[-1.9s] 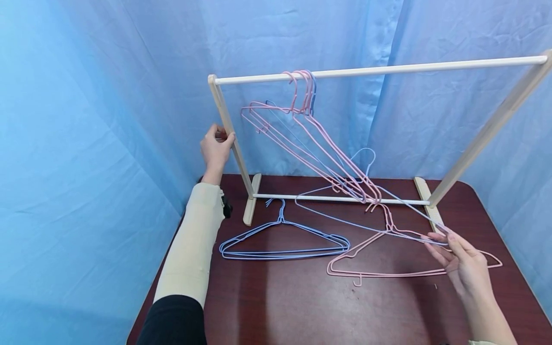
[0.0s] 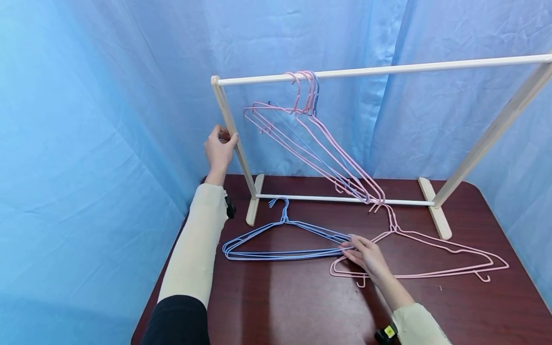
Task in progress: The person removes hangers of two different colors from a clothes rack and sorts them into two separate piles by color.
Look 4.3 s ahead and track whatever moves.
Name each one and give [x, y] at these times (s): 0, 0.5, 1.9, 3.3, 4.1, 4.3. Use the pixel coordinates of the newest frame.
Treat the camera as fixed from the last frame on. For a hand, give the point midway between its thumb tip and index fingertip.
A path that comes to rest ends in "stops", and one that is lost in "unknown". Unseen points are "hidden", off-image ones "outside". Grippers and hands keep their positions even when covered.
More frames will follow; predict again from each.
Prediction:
right hand: [353, 235] [354, 241] [370, 231] [361, 192] [376, 185] [374, 188]

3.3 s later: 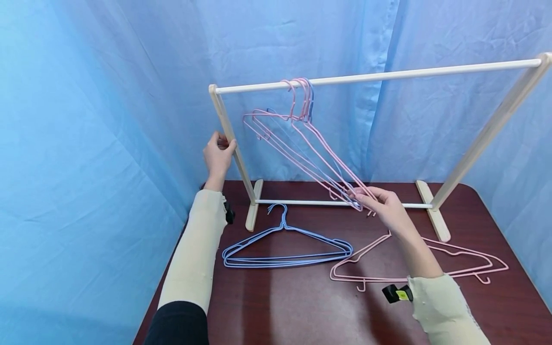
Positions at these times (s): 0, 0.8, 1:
right hand: [357, 195] [372, 188] [370, 191]

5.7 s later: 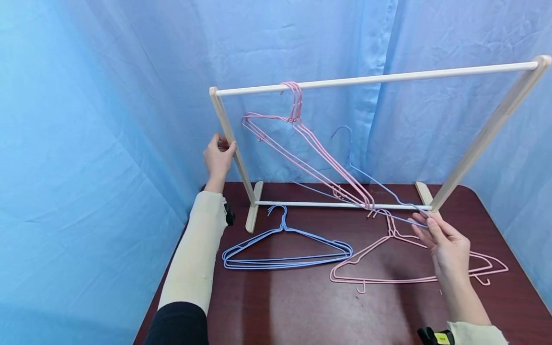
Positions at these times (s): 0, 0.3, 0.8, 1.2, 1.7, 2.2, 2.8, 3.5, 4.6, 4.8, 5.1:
notched blue wire hanger: [355, 190] [348, 201] [337, 210] [330, 217] [318, 225] [302, 236] [288, 242] [286, 245] stops
right hand: [428, 215] [420, 220] [411, 226] [406, 229] [392, 233] [373, 238] [357, 242] [351, 246] [349, 249] stops

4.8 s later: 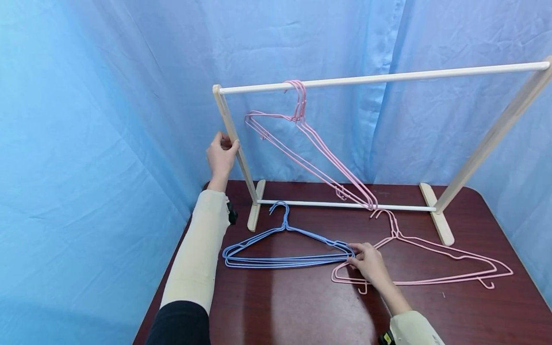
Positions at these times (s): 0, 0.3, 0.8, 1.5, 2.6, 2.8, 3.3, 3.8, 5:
pink wire hanger: [314, 157] [314, 157] [314, 157] [314, 157] [314, 157] [314, 157] [314, 157] [321, 155] [355, 144]
right hand: [351, 251] [349, 253] [350, 254] [351, 250] [370, 226] [374, 216] [376, 203] [390, 196] [436, 192]

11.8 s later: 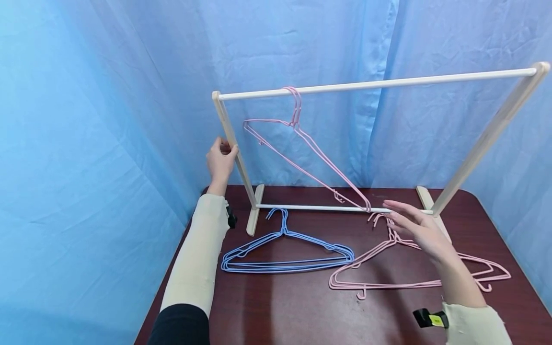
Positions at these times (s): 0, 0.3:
right hand: [390, 209] [372, 209]

